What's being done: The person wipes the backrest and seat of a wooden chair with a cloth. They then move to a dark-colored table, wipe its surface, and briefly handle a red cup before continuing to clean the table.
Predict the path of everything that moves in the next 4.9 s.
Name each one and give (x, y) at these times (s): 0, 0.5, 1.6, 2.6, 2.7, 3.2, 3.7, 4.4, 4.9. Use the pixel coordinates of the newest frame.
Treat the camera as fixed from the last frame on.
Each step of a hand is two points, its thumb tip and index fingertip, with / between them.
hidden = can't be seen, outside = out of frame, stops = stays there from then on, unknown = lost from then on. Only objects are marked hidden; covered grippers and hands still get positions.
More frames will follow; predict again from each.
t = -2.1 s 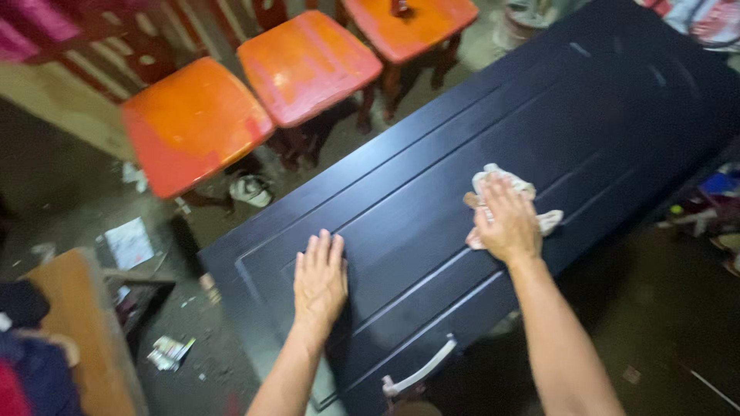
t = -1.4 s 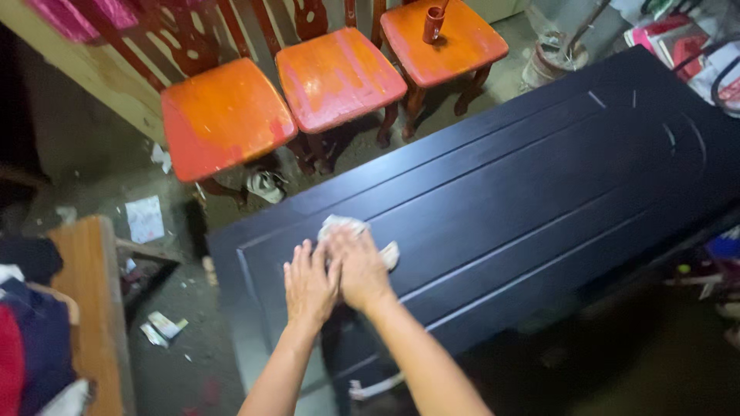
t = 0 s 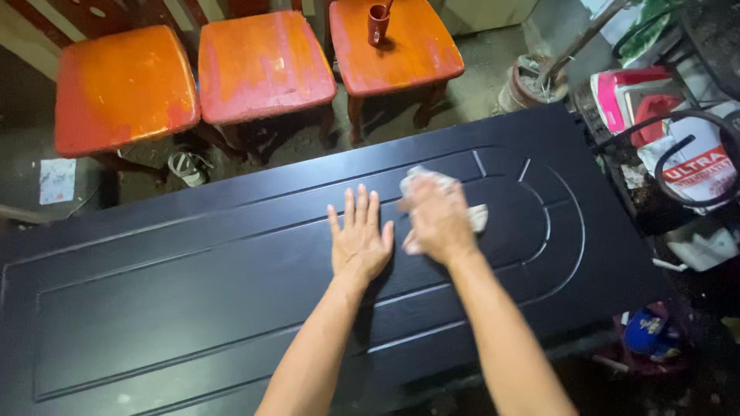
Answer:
off-white cloth rag: (437, 206) (407, 186) (414, 180) (534, 141) (506, 142) (474, 138) (532, 140) (477, 212) (429, 224)
left hand: (390, 226)/(371, 192) (386, 217)/(370, 184) (384, 209)/(367, 180) (381, 184)/(364, 165) (381, 182)/(363, 163) (378, 185)/(361, 161) (376, 190)/(362, 167) (367, 194)/(356, 172) (362, 199)/(353, 180)
right hand: (416, 210)/(414, 181) (385, 202)/(381, 179) (388, 194)/(387, 166) (510, 138)/(527, 111) (480, 140)/(495, 116) (453, 142)/(454, 133) (513, 143)/(525, 116) (451, 234)/(460, 194) (397, 253)/(405, 215)

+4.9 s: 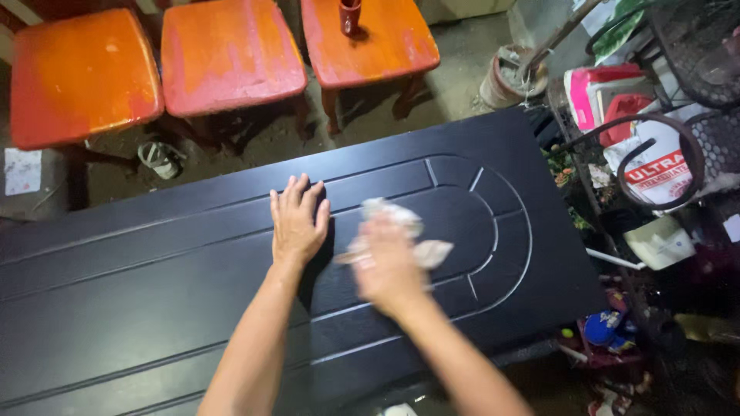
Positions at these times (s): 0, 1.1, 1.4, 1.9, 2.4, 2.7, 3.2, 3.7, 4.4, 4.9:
off-white cloth rag: (393, 233) (380, 296) (500, 249) (355, 295) (443, 233) (319, 286) (486, 250) (317, 282) (566, 274) (543, 167)
left hand: (326, 204)/(318, 184) (323, 283)/(316, 254) (324, 280)/(315, 253) (317, 279)/(309, 250) (310, 285)/(302, 251) (311, 292)/(302, 256) (306, 290)/(295, 256) (286, 285)/(272, 253) (426, 254)/(436, 223) (442, 176)/(447, 155)
right hand: (359, 262)/(368, 223) (360, 319)/(360, 302) (478, 253)/(478, 238) (353, 325)/(354, 308) (406, 241)/(440, 203) (290, 337)/(278, 278) (458, 250)/(490, 216) (297, 318)/(287, 283) (536, 266)/(573, 252) (516, 165)/(543, 141)

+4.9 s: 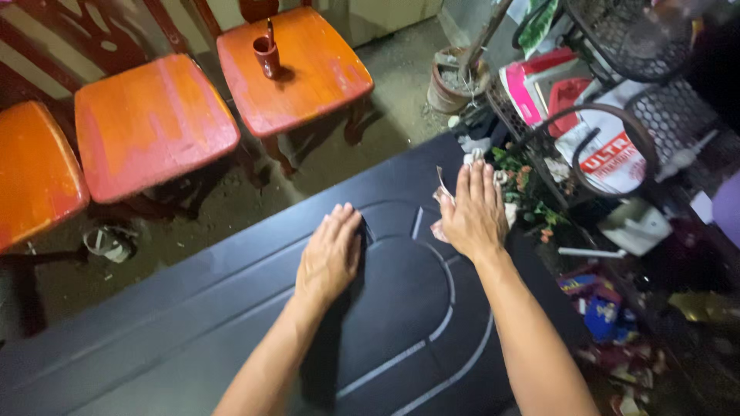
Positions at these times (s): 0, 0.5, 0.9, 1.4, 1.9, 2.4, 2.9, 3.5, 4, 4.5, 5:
off-white cloth rag: (474, 194) (443, 157) (340, 218) (83, 367) (61, 415) (279, 275) (450, 232) (251, 346) (252, 368) (199, 334) (165, 354)
left hand: (357, 237)/(355, 214) (348, 246)/(344, 220) (257, 301)/(246, 276) outside outside (257, 339)/(236, 309) (330, 325)/(314, 290) (191, 401)/(166, 378) outside/(113, 401) outside (117, 410)/(87, 391)
right hand: (445, 198)/(468, 165) (418, 155)/(436, 127) (309, 226)/(311, 193) (70, 402)/(52, 360) outside (265, 300)/(261, 261) (429, 243)/(448, 209) (227, 374)/(227, 331) (266, 331)/(261, 296) (149, 352)/(154, 305) (126, 384)/(120, 338)

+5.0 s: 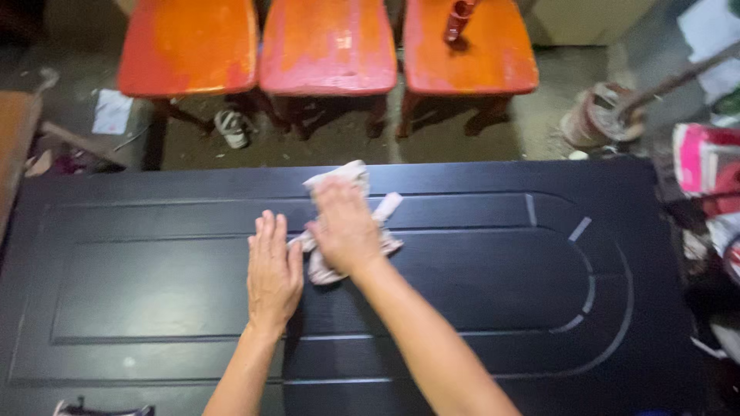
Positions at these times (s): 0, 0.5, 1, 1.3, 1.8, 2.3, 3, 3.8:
off-white cloth rag: (346, 220) (528, 198) (619, 218) (538, 232) (666, 229) (682, 307) (589, 261) (281, 270)
left hand: (297, 245)/(278, 218) (450, 215)/(445, 180) (506, 208)/(500, 173) (525, 211)/(524, 176) (602, 247)/(603, 212) (649, 289)/(657, 255) (482, 259)/(471, 227) (243, 321)/(213, 301)
right hand: (310, 227)/(320, 188) (498, 184)/(523, 155) (593, 191)/(630, 168) (513, 227)/(531, 188) (656, 206)/(693, 188) (682, 282)/(719, 269) (556, 239)/(591, 213) (230, 278)/(230, 230)

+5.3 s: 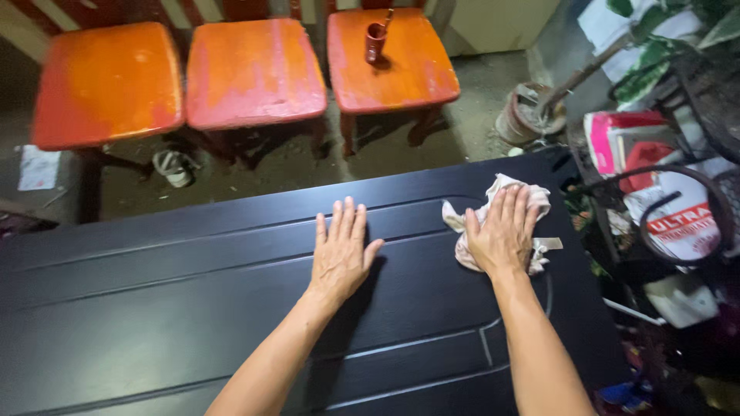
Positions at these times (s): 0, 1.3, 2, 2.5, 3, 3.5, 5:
off-white cloth rag: (502, 225) (359, 286) (438, 286) (296, 330) (250, 352) (386, 294) (392, 240)
left hand: (381, 242)/(359, 206) (327, 287)/(314, 259) (351, 292)/(336, 261) (245, 336)/(220, 311) (223, 353)/(203, 326) (364, 282)/(357, 252) (323, 267)/(304, 236)
right hand: (469, 214)/(506, 189) (333, 291)/(329, 256) (397, 283)/(422, 245) (249, 351)/(255, 300) (220, 372)/(208, 333) (361, 292)/(362, 258) (351, 237)/(367, 201)

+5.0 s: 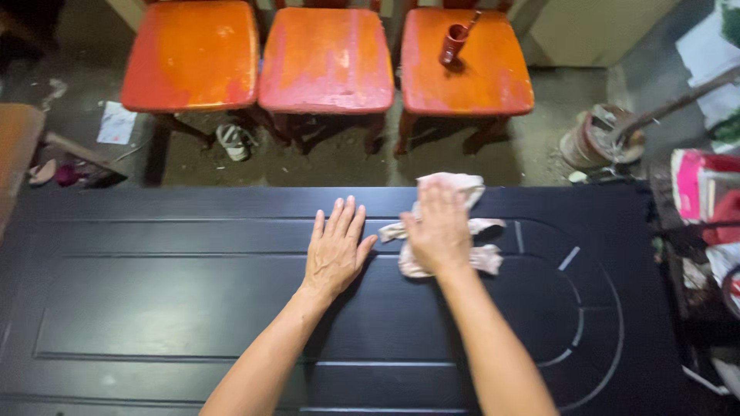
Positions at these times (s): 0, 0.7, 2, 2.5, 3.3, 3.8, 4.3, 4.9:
off-white cloth rag: (445, 225) (386, 291) (327, 339) (523, 325) (376, 369) (260, 375) (440, 312) (416, 298)
left hand: (374, 239)/(360, 206) (345, 305)/(331, 277) (284, 337)/(267, 309) (437, 319)/(430, 280) (331, 317)/(324, 287) (212, 335)/(199, 311) (334, 296)/(327, 267) (296, 298)/(286, 272)
right hand: (404, 215)/(426, 183) (347, 299)/(352, 259) (286, 362)/(289, 315) (480, 312)/(500, 277) (321, 391)/(341, 329) (219, 410)/(213, 361) (406, 310)/(414, 276) (384, 295)/(397, 261)

